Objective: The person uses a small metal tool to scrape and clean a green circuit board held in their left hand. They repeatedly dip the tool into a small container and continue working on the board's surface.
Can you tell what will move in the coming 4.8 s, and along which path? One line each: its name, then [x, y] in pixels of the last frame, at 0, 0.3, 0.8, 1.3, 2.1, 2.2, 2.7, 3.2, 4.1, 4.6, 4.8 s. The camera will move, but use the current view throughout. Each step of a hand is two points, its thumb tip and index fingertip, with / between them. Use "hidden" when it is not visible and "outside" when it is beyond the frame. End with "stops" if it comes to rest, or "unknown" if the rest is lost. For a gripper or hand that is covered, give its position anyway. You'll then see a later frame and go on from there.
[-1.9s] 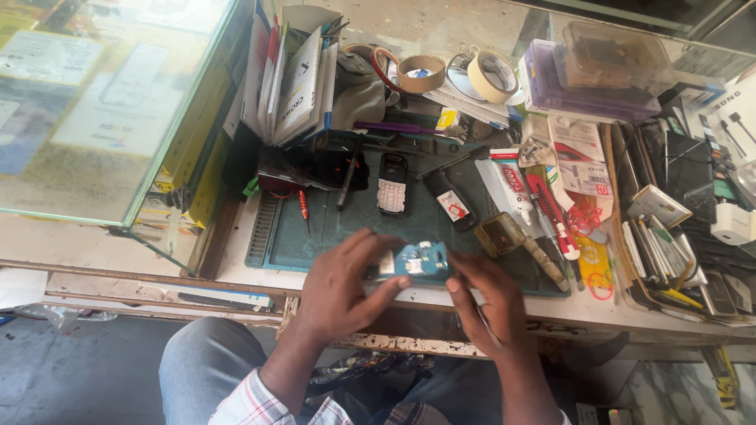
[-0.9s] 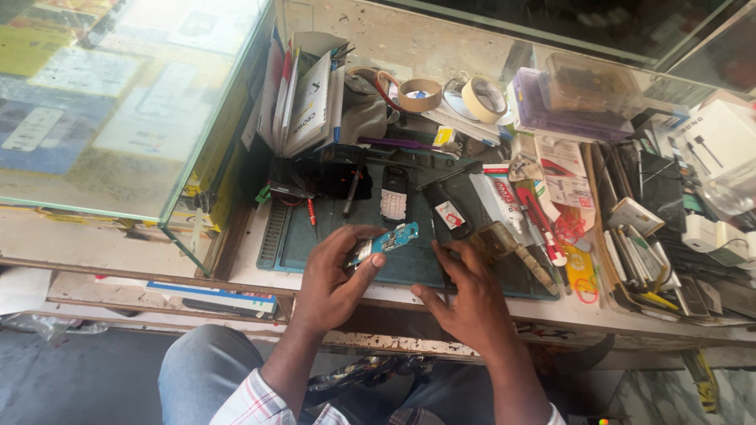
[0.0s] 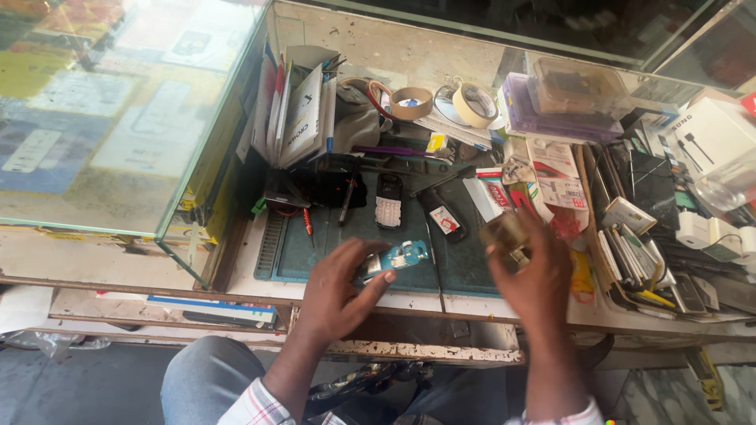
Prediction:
blue-green phone circuit board: [395, 260] [400, 259] [399, 260] [394, 263] [381, 282] [375, 283] [392, 275] [389, 269] [393, 273] [403, 271] [404, 273]
small brown plastic container: [507, 234] [556, 174] [564, 164] stops
left hand: [394, 272]/[387, 247] [399, 274]/[388, 243] [401, 279]/[391, 241] [399, 282]/[387, 243] [385, 306]/[369, 265] [383, 307]/[364, 267] [397, 298]/[384, 258] [392, 290]/[384, 253] [388, 296]/[379, 262] [403, 288]/[395, 254] [403, 291]/[396, 255]
right hand: [494, 248]/[522, 213] [548, 181]/[578, 152] [528, 220]/[551, 187] [419, 311]/[432, 322] [442, 289]/[452, 286] [443, 282]/[452, 281] [440, 283]/[449, 281] [437, 295]/[445, 290] unknown

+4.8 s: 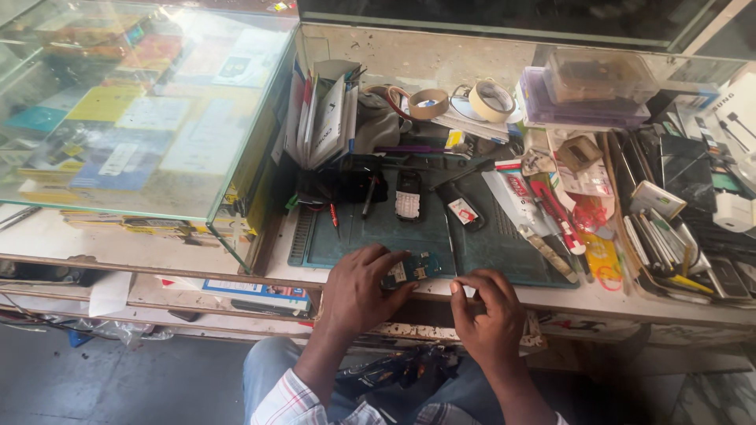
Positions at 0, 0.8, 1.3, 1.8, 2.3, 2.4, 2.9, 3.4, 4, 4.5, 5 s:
left hand: [412, 286]/[404, 252] [411, 284]/[403, 251] [413, 287]/[406, 255] [412, 287]/[406, 256] [412, 281]/[402, 245] [411, 280]/[400, 244] [405, 274]/[399, 244] [408, 277]/[397, 245] [404, 280]/[402, 244] [405, 280]/[400, 245] [405, 281]/[397, 239]

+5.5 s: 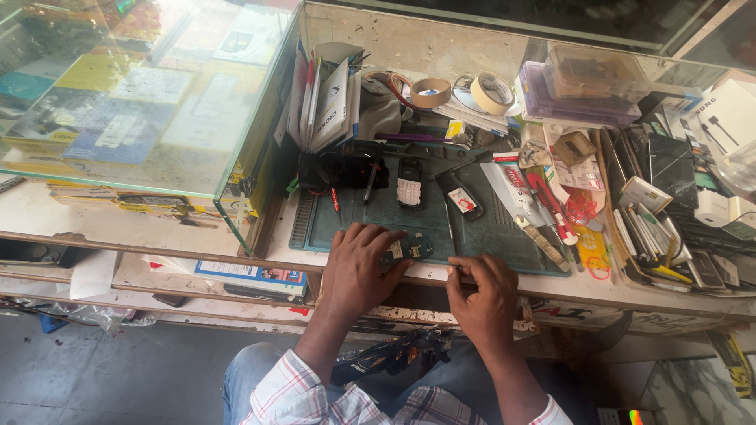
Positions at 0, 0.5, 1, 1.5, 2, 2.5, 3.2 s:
thin metal scraping tool: [450, 230] [450, 230] [450, 230] [449, 229] [461, 235] [498, 221] [495, 216]
left hand: [408, 263]/[401, 232] [407, 260]/[401, 232] [406, 259]/[400, 227] [405, 252]/[394, 222] [402, 250]/[392, 223] [396, 248]/[394, 216] [398, 252]/[372, 191]
right hand: [450, 270]/[452, 263] [451, 270]/[454, 265] [445, 272]/[450, 267] [447, 270]/[450, 264] [472, 275]/[471, 261] [504, 247]/[512, 233] [503, 250]/[511, 245]

